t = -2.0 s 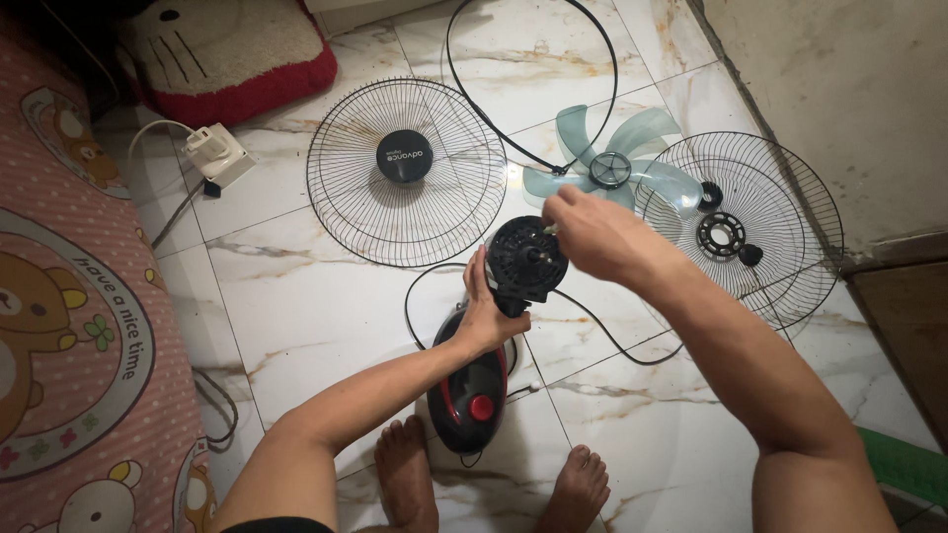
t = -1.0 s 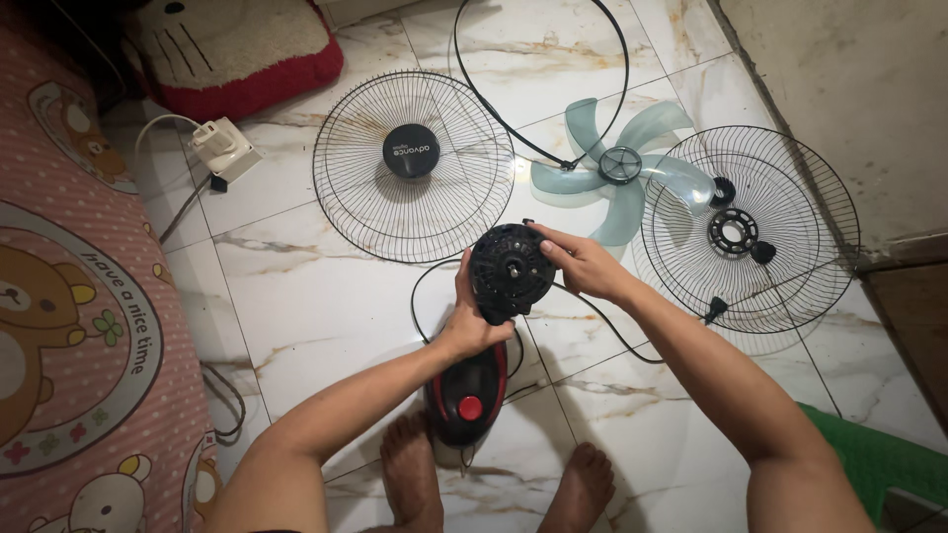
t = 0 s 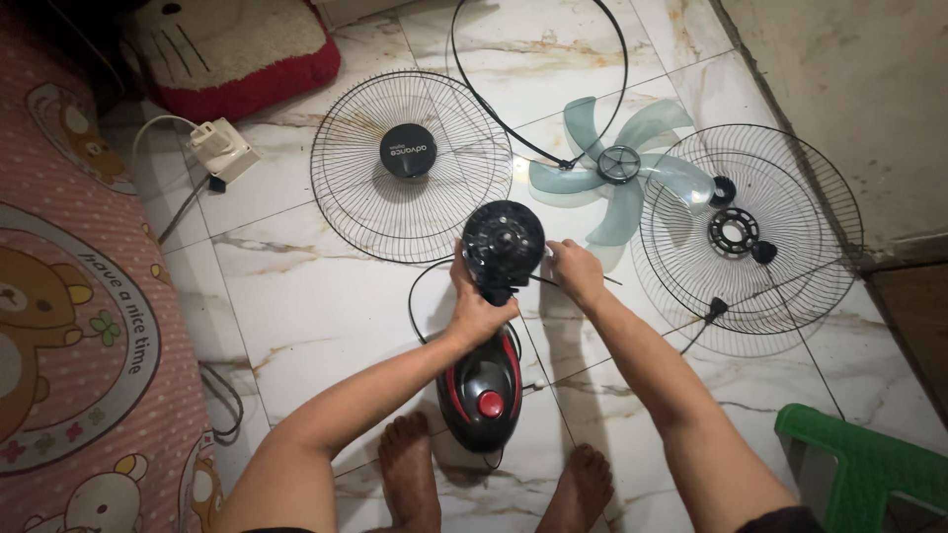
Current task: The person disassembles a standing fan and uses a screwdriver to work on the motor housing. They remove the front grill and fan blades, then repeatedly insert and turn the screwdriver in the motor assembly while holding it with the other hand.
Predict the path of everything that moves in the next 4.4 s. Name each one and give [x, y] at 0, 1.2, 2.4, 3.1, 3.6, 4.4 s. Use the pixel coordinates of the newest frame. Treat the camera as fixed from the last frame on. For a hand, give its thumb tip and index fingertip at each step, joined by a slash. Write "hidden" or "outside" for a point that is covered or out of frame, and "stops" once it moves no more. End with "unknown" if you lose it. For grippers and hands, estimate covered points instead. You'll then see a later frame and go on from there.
black and red fan body with motor housing: [502, 253] [524, 252] stops
green-handled screwdriver: [606, 280] [584, 288] [558, 269] [571, 261] [557, 272] [564, 274]
left hand: [513, 301]/[453, 242] [532, 302]/[478, 239] [535, 305]/[476, 242] [537, 304]/[479, 240] stops
right hand: [552, 260]/[548, 247] [556, 285]/[555, 277] [530, 266]/[537, 266] [587, 268]/[579, 260] [563, 280]/[568, 263] [586, 290]/[580, 269]

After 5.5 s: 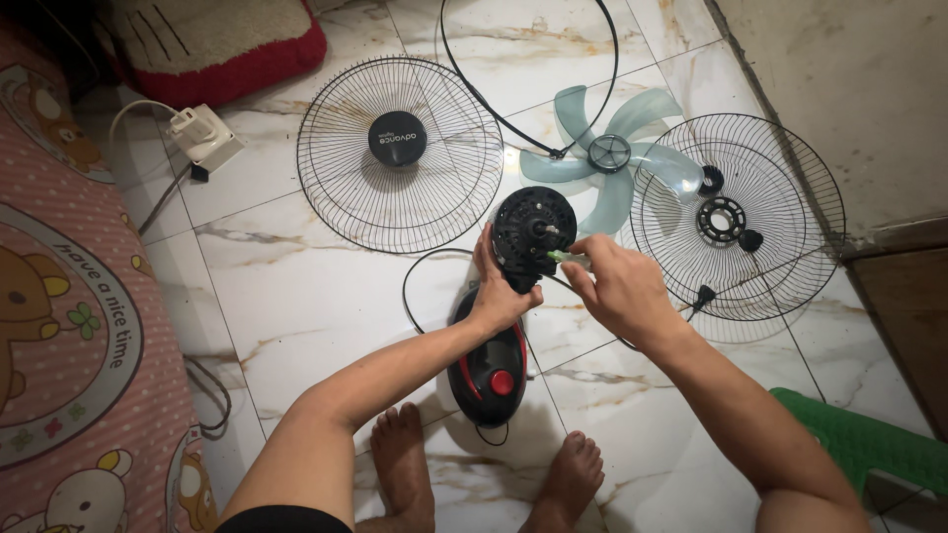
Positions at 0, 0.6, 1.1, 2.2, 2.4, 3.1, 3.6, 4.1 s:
right hand: [567, 264]/[579, 254] [552, 255]/[554, 234] [550, 260]/[546, 239] [553, 266]/[567, 248] [542, 264]/[573, 256] [555, 268]/[578, 258] [543, 271]/[571, 266] [553, 255]/[582, 259]

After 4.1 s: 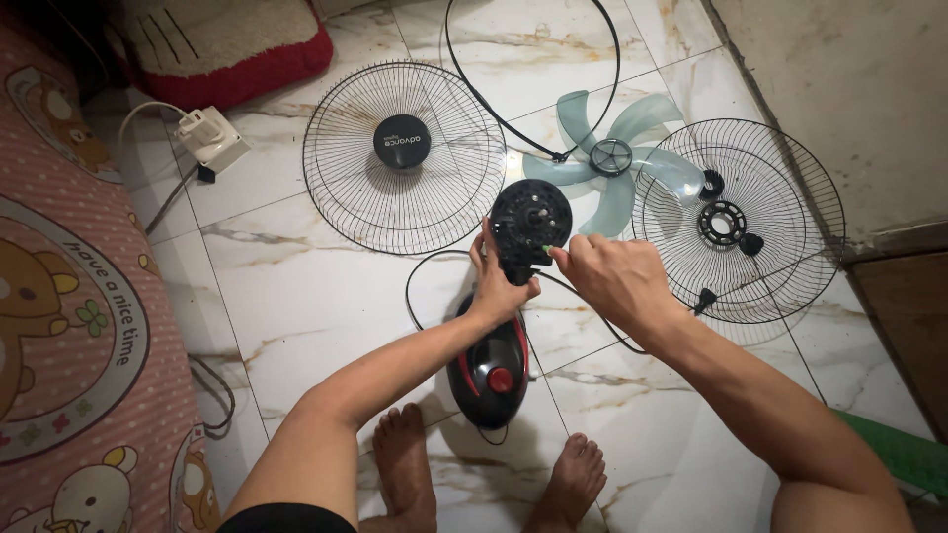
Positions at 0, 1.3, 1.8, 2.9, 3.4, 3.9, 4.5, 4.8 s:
green-handled screwdriver: [551, 252] hidden hidden [598, 206] [608, 198] [620, 191] [596, 201] [592, 202]
left hand: [533, 283]/[480, 221] [542, 294]/[491, 227] [539, 296]/[485, 231] [535, 296]/[487, 231] stops
right hand: [557, 256]/[586, 260] [559, 264]/[568, 256] [564, 265]/[569, 258] [600, 217]/[605, 201] [604, 202]/[605, 190] [588, 194]/[580, 189] [563, 207]/[568, 206] [561, 208]/[566, 206]

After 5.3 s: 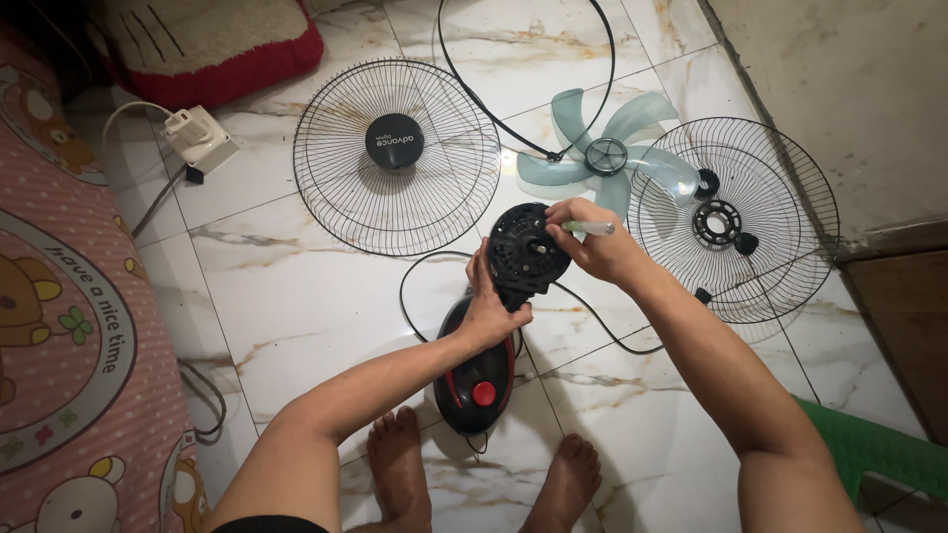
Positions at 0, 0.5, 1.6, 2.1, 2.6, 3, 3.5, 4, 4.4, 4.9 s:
green-handled screwdriver: [578, 227] [560, 214] [562, 220] [563, 225] [564, 225] hidden hidden hidden hidden hidden
left hand: [527, 307]/[478, 239] [528, 309]/[483, 238] [526, 309]/[479, 239] [530, 311]/[483, 241] [530, 314]/[485, 241] [531, 311]/[485, 244] [527, 311]/[520, 261] [532, 315]/[483, 248] [531, 315]/[480, 252] [528, 312]/[476, 255]
right hand: [548, 232]/[554, 224] [546, 224]/[573, 189] [575, 228]/[582, 214] [586, 224]/[584, 215] [569, 219]/[582, 206] [569, 231]/[565, 225] [557, 214]/[582, 205] [582, 241]/[562, 225] [571, 234]/[558, 224] [561, 231]/[555, 225]

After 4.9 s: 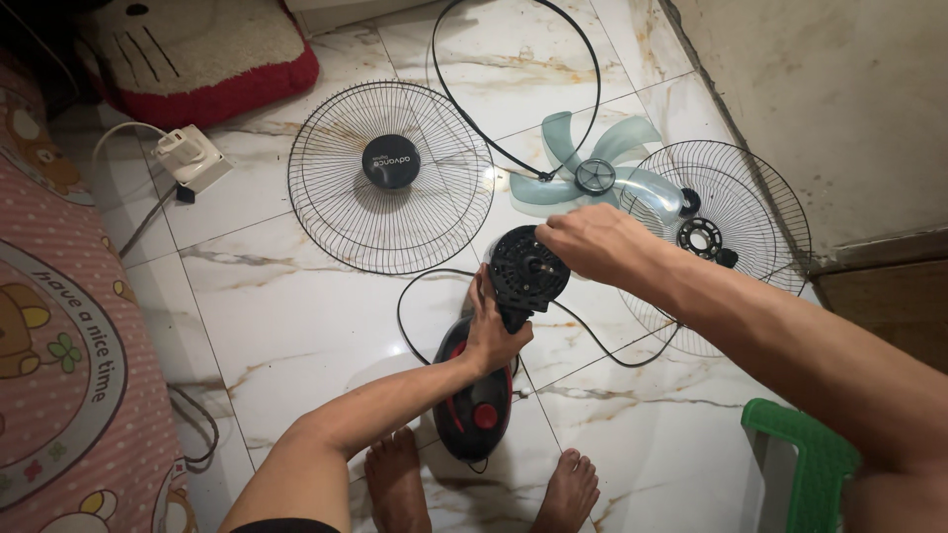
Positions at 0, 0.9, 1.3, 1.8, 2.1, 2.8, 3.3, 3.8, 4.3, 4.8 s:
black and red fan body with motor housing: [526, 277] [514, 271] [521, 271] [519, 272] [519, 272] [504, 269] [503, 260] [510, 246] [531, 257] [536, 263]
green-handled screwdriver: hidden [566, 179] [574, 210] [575, 212] [549, 234] hidden hidden hidden hidden hidden
left hand: [527, 323]/[476, 267] [518, 325]/[515, 284] [518, 321]/[467, 258] [517, 324]/[485, 257] [518, 325]/[483, 258] [506, 319]/[512, 276] [502, 310]/[510, 273] [510, 296]/[465, 236] [529, 305]/[481, 245] [531, 313]/[487, 247]
right hand: [564, 245]/[557, 239] [559, 202]/[580, 208] [551, 237]/[567, 240] [552, 230]/[541, 223] [555, 235]/[559, 243] [532, 210]/[537, 207] [502, 166]/[504, 168] [545, 181]/[550, 182] [569, 240]/[569, 234] [573, 237]/[572, 226]

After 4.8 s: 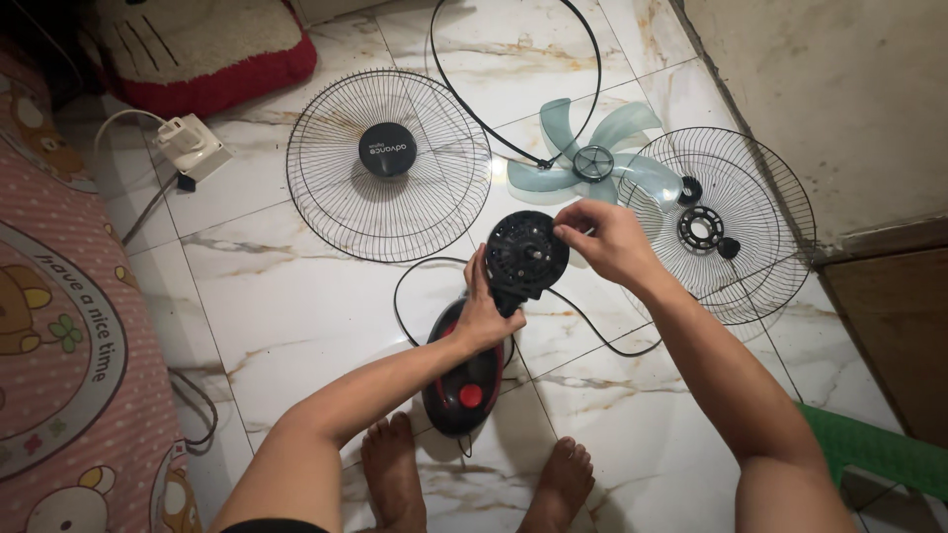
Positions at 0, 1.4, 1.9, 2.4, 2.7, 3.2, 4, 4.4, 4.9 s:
green-handled screwdriver: hidden hidden hidden hidden hidden hidden [626, 176] [530, 237] [528, 237]
right hand: [557, 235]/[557, 223] [517, 254]/[516, 245] [526, 204]/[528, 197] [523, 213]/[508, 214] [550, 240]/[550, 233] [532, 271]/[529, 251] [641, 188]/[642, 180] [531, 241]/[542, 229] [530, 242]/[539, 231]

